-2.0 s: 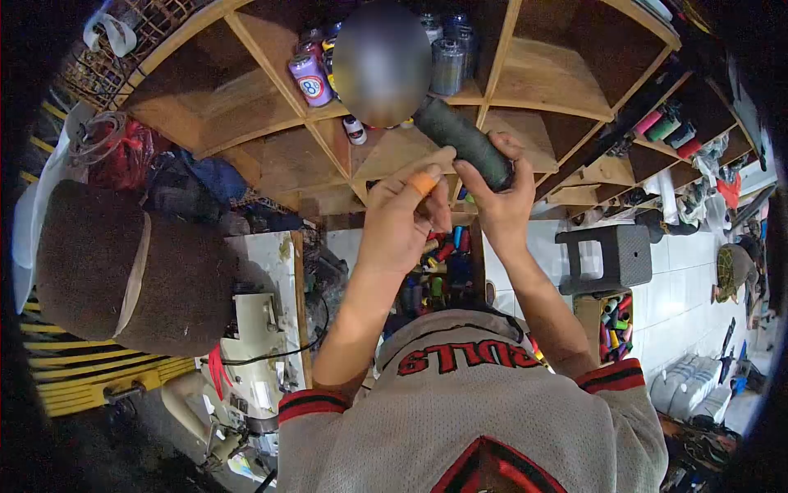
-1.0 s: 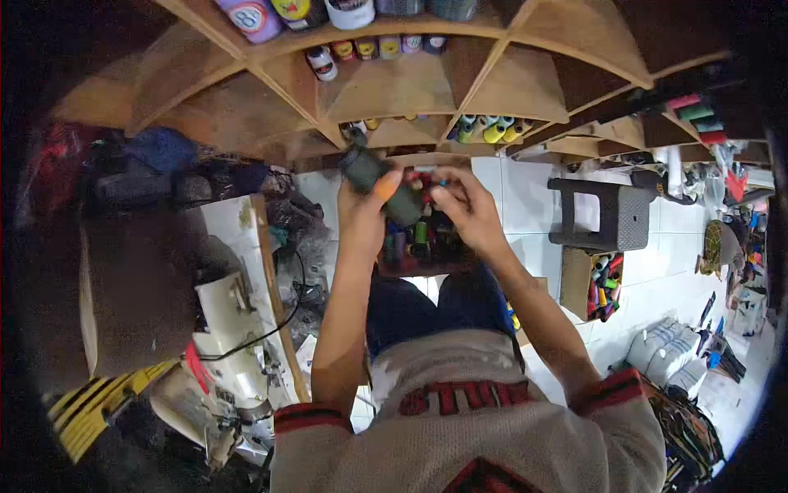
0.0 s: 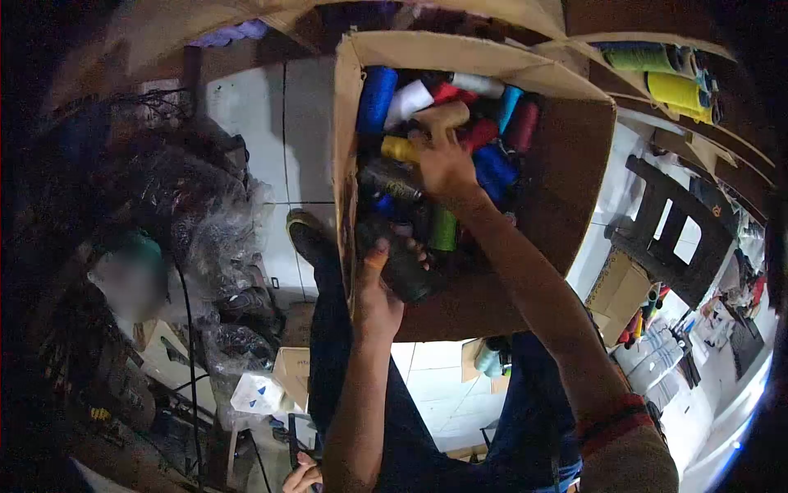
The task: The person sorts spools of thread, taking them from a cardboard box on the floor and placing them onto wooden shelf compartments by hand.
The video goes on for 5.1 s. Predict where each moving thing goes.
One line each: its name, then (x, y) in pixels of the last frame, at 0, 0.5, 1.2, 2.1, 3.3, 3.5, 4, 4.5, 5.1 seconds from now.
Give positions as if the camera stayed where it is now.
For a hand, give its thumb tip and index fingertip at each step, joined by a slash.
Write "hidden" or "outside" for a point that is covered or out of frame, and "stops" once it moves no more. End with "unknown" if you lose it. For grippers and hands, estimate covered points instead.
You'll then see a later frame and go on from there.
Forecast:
dark green thread spool: (398, 265) (390, 268) (419, 259) (369, 269) (379, 265) (365, 253) (377, 238) (389, 235) outside
tan thread spool: (441, 117) (436, 144) (425, 204) (431, 270) (438, 263) (413, 231) outside outside outside
yellow thread spool: (401, 149) (420, 131) (516, 214) (523, 294) outside stops
left hand: (384, 244)/(401, 230) (378, 250)/(393, 231) (387, 254)/(394, 238) (401, 301)/(403, 222) (421, 309)/(404, 220) (402, 281)/(379, 207) (407, 248)/(387, 192) (388, 228)/(389, 194) (392, 230)/(410, 180)
right hand: (425, 157)/(416, 128) (437, 137)/(438, 109) (477, 256)/(484, 221) (506, 322)/(487, 271) outside (449, 107)/(444, 64) (489, 6)/outside outside (534, 5)/(554, 0)

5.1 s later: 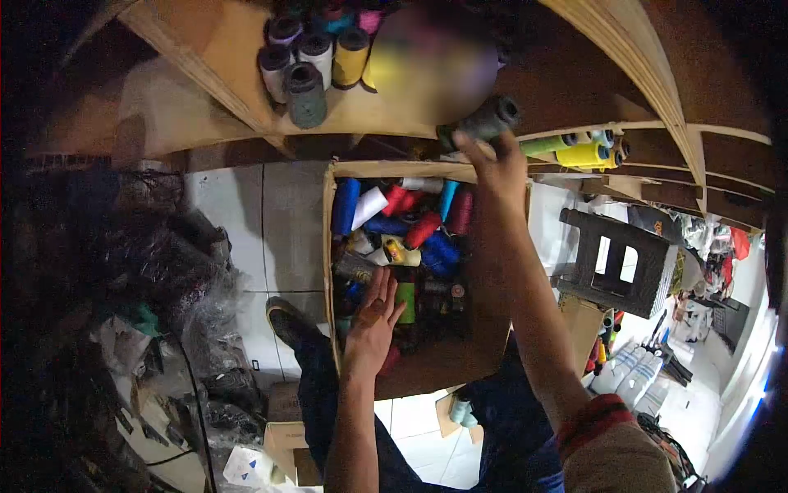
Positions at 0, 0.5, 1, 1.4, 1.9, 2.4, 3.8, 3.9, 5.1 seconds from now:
dark green thread spool: (481, 124) (456, 86) stops
red thread spool: (422, 229) (422, 229) (421, 233) (393, 295) (391, 301) (385, 305) (392, 310) (392, 311) (376, 305)
maroon thread spool: (462, 210) (462, 210) (462, 210) (467, 207) hidden hidden (493, 92) (490, 98) (490, 98)
turquoise thread spool: (448, 198) (448, 198) (448, 198) (448, 198) (444, 211) (439, 223) (368, 327) (370, 329) (348, 89)
left hand: (375, 305)/(380, 270) (370, 304)/(381, 292) (391, 300)/(391, 291) (411, 297)/(403, 290) (395, 295)/(387, 288) (393, 303)/(381, 292) (382, 337)/(377, 289) (383, 338)/(379, 288) (358, 307)/(362, 282)
right hand: (457, 140)/(472, 128) (452, 143)/(460, 135) (423, 242)/(425, 222) (449, 214)/(461, 216) (425, 206)/(468, 189) (427, 224)/(444, 213) (476, 103)/(495, 110) (470, 111)/(485, 126) (333, 119)/(363, 85)

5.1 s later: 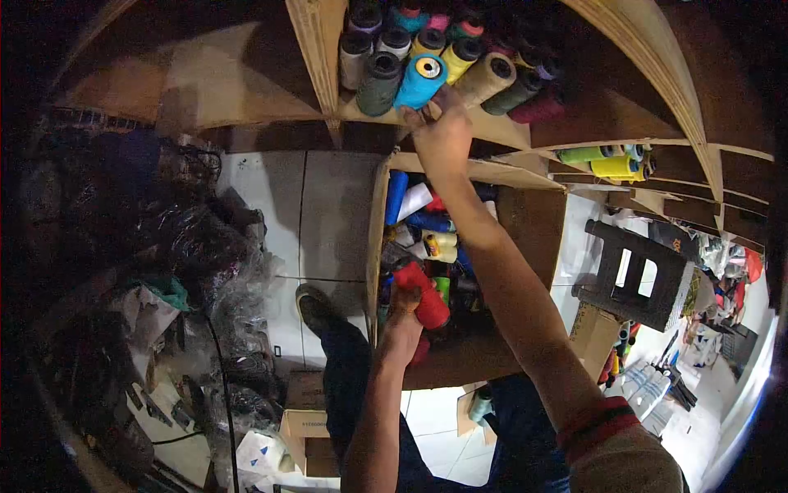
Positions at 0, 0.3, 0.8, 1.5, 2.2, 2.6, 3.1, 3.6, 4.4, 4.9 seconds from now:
red thread spool: (421, 293) (413, 279) (467, 130) (452, 96) stops
lime green thread spool: (442, 293) (442, 293) (442, 293) (442, 293) (408, 300) (392, 298) (398, 305) (397, 301) (400, 296) (402, 292)
large bright red thread spool: hidden hidden hidden hidden hidden hidden hidden (448, 312) (438, 295) (421, 317)
left hand: (413, 291)/(413, 269) (415, 284)/(406, 263) (416, 279)/(412, 260) (416, 288)/(422, 281) (447, 286)/(437, 280) (425, 275)/(420, 279) (423, 281)/(419, 282) (428, 291)/(414, 284) (420, 295)/(425, 279) (418, 305)/(412, 287)
right hand: (404, 109)/(433, 82) (425, 274)/(423, 240) (449, 150)/(471, 127) (477, 224)/(477, 223) (492, 282)/(489, 279) (452, 299)/(455, 283) (438, 280)/(450, 265) (452, 342)/(462, 306) (440, 321)/(467, 291) (467, 300)/(465, 293)

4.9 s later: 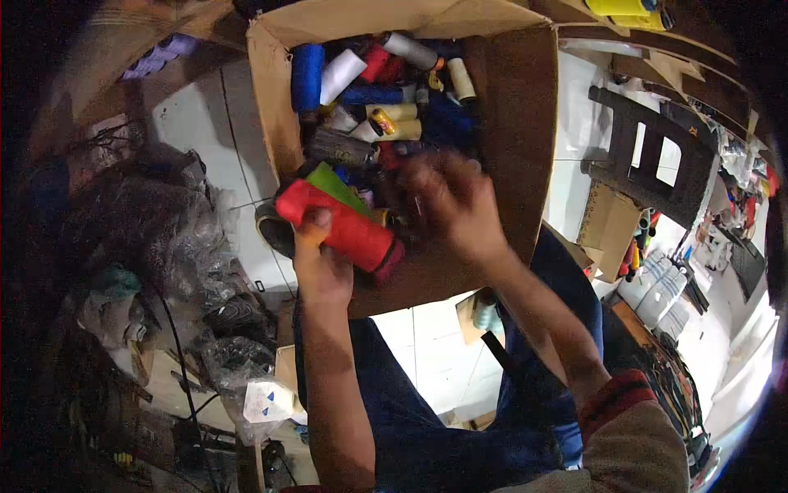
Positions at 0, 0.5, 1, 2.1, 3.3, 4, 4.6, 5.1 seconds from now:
lime green thread spool: (337, 191) (350, 184) (335, 178) (280, 208) (444, 452) hidden hidden hidden
large bright red thread spool: (339, 227) (354, 224) (338, 217) (296, 242) (418, 466) hidden hidden hidden
royal blue thread spool: (449, 121) (442, 136) outside hidden hidden (694, 346) hidden hidden
left hand: (319, 212)/(324, 185) (345, 208)/(331, 191) (327, 208)/(326, 179) (282, 239)/(273, 200) (425, 475)/(420, 426) unknown
right hand: (411, 187)/(411, 176) (441, 114)/(457, 96) outside (56, 231)/(61, 112) unknown

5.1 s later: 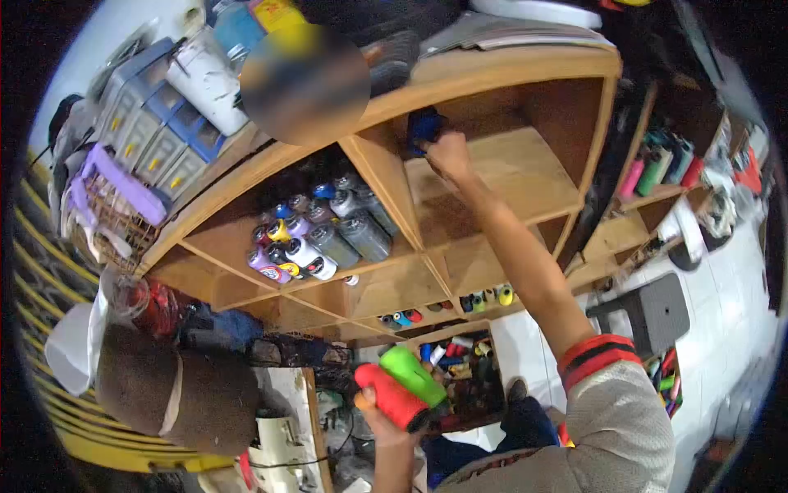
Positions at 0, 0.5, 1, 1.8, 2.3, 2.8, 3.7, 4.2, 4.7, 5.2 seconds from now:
lime green thread spool: (412, 376) (408, 385) (415, 343) (388, 341) (325, 408) (311, 436) (316, 449) (274, 453) (312, 439) (326, 455)
large bright red thread spool: (392, 397) (395, 408) (423, 369) (457, 200) (384, 350) (324, 378) (344, 403) (278, 402) (323, 392) (359, 403)
royal blue thread spool: (425, 131) (411, 132) (397, 134) stops
left hand: (361, 388)/(402, 352) (373, 405)/(396, 372) (423, 365)/(416, 341) (403, 324)/(365, 307) (373, 397)/(319, 354) (332, 417)/(300, 399) (329, 431)/(309, 423) (283, 436)/(259, 428) (321, 425)/(302, 415) (348, 436)/(321, 429)
right hand: (418, 136)/(428, 123) (406, 133)/(410, 113) (436, 401)/(430, 353) (475, 176)/(454, 192) (362, 316)/(377, 335) (311, 331)/(334, 387) (281, 330)/(282, 321) (343, 350)/(352, 344) (290, 219)/(294, 238) (331, 327)/(328, 318)

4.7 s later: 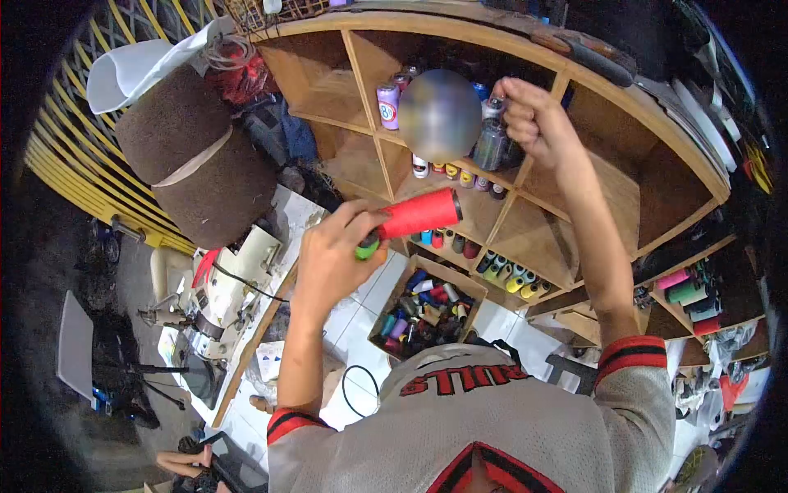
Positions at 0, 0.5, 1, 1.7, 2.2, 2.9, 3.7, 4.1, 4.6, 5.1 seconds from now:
lime green thread spool: (367, 248) (394, 262) (385, 234) hidden hidden (288, 248) (339, 233) (324, 206) (411, 250) (401, 248)
large bright red thread spool: (417, 213) (471, 232) (423, 198) (416, 223) (420, 263) (286, 168) (381, 177) (348, 146) (464, 234) (457, 236)
left hand: (383, 242)/(383, 219) (424, 258)/(422, 232) (390, 232)/(388, 211) (389, 254)/(390, 235) (384, 279)/(390, 263) (299, 216)/(275, 204) (364, 215)/(346, 202) (342, 188)/(322, 177) (423, 261)/(438, 242) (416, 260)/(429, 243)
right hand: (507, 83)/(497, 95) (441, 176)/(437, 171) (473, 169)/(468, 163) (470, 72)/(471, 96) outside (439, 209)/(437, 200) (437, 212)/(435, 218) (469, 240)/(464, 241) (455, 186)/(450, 175) (461, 190)/(454, 178)

